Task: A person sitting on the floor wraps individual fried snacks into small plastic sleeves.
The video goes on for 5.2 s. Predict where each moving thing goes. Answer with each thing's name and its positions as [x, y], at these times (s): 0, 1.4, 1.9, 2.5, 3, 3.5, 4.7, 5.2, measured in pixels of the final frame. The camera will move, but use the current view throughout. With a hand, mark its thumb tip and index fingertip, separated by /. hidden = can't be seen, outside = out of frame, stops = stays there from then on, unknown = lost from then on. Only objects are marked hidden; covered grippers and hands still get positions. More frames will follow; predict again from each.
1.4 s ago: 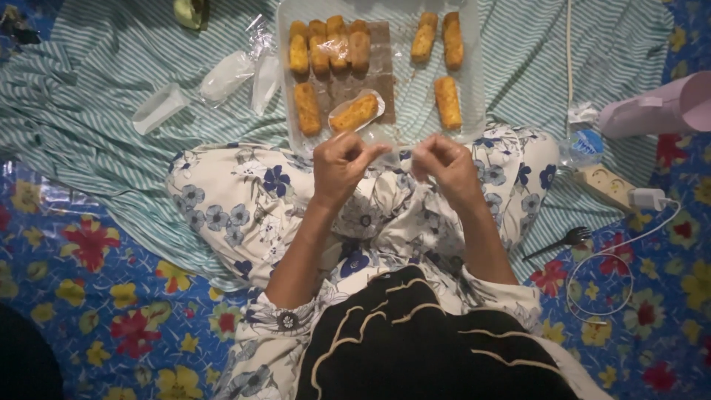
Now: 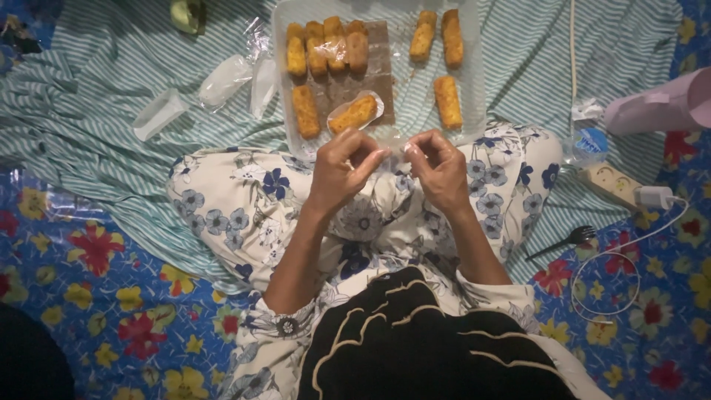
clear plastic sleeve: [396, 150] [389, 147] [388, 149] [386, 152] [391, 148] [430, 147] [448, 130] [445, 139]
left hand: [385, 152]/[378, 153] [390, 159]/[379, 148] [384, 151]/[378, 140] [377, 156]/[372, 140] [368, 148]/[370, 140] [401, 156]/[408, 156] [390, 159]/[392, 152] [413, 164]/[421, 143]
right hand: [407, 146]/[407, 147] [401, 151]/[405, 149] [392, 158]/[399, 160] [393, 162]/[403, 170] [403, 158]/[399, 167] [467, 103]/[448, 91] [474, 103]/[455, 82] [457, 114]/[442, 97]

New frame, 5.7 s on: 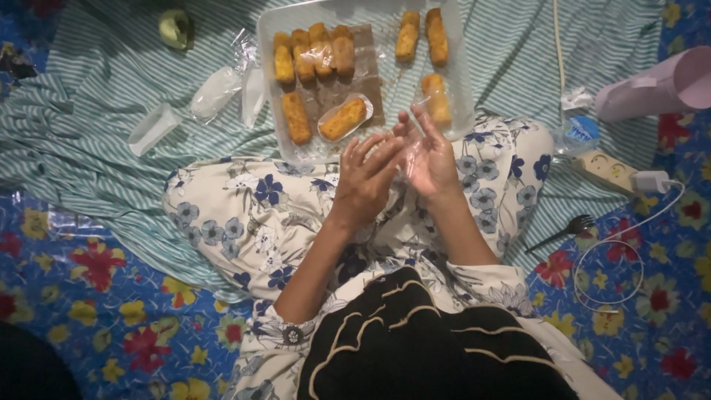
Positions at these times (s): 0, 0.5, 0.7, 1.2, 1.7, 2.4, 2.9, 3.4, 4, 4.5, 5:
fried snack on a small white liner: [343, 118] [343, 118] [343, 118] [343, 118] [343, 118] [353, 113] [357, 110] [392, 156] [403, 155] [412, 141] [423, 137]
clear plastic sleeve: [424, 133] [428, 131] [434, 133] [432, 137] [449, 136] [450, 127] [458, 121] [459, 122] [457, 124] [452, 115] [449, 114]
left hand: [398, 166]/[409, 155] [405, 161]/[412, 152] [390, 156]/[396, 146] [393, 164]/[392, 139] [348, 135]/[336, 100] [353, 135]/[347, 110] [356, 133]/[351, 107] [386, 175]/[388, 145] [396, 176]/[396, 146] [411, 156]/[403, 144] [409, 166]/[402, 135]
right hand: [424, 118]/[414, 106] [423, 116]/[410, 103] [429, 116]/[416, 103] [426, 120]/[416, 107] [453, 112]/[445, 100] [453, 103]/[445, 92] [461, 93]/[449, 78] [459, 99]/[445, 78] [436, 119]/[426, 95] [428, 118]/[422, 95] [447, 105]/[439, 90]

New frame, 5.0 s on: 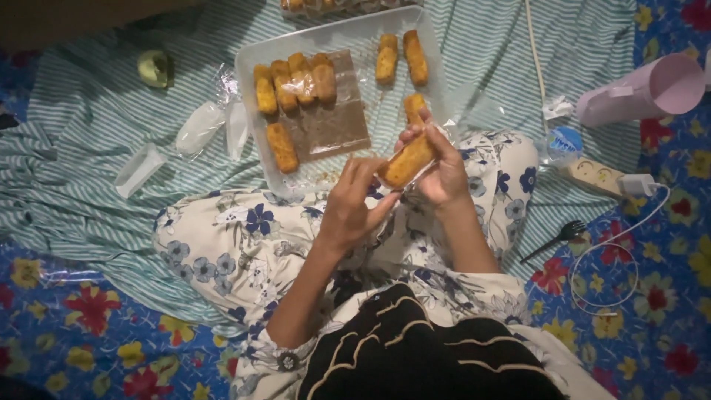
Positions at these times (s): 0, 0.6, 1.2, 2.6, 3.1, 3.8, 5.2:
fried snack on a small white liner: [408, 161] [411, 154] [392, 163] [383, 169] [387, 150] [405, 150] [420, 137]
clear plastic sleeve: [431, 138] [430, 126] [412, 124] [403, 130] [406, 122] [420, 126] [416, 146]
left hand: [395, 193]/[386, 163] [394, 187]/[388, 170] [384, 190]/[360, 161] [378, 189]/[365, 192] [383, 170]/[368, 162] [384, 179]/[377, 182] [392, 199]/[382, 206]
right hand: [429, 127]/[420, 112] [402, 144]/[401, 114] [377, 170]/[375, 127] [422, 130]/[389, 93] [420, 139]/[384, 110] [426, 111]/[406, 83] [403, 138]/[403, 110]

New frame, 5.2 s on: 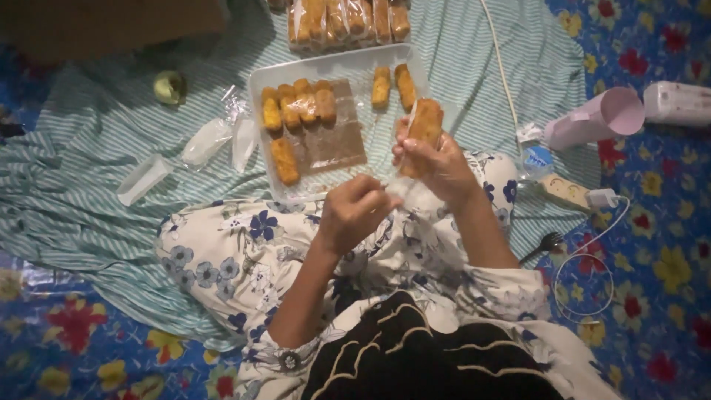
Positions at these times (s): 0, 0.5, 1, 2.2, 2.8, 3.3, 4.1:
fried snack on a small white liner: [421, 138] [387, 184] [371, 185] [376, 196] [379, 192] [376, 190] [365, 190]
clear plastic sleeve: [416, 150] [385, 184] [371, 185] [378, 195] [383, 193] [381, 194] [375, 197]
left hand: [394, 197]/[385, 203] [382, 177]/[372, 151] [355, 170]/[355, 171] [355, 181]/[347, 187] [355, 195]/[355, 165] [370, 200]/[368, 170] [358, 193]/[354, 177]
right hand: [404, 143]/[403, 120] [385, 207]/[370, 194] [368, 204]/[358, 170] [386, 195]/[400, 201] [392, 188]/[399, 191] [390, 190]/[390, 191] [394, 197]/[385, 207]

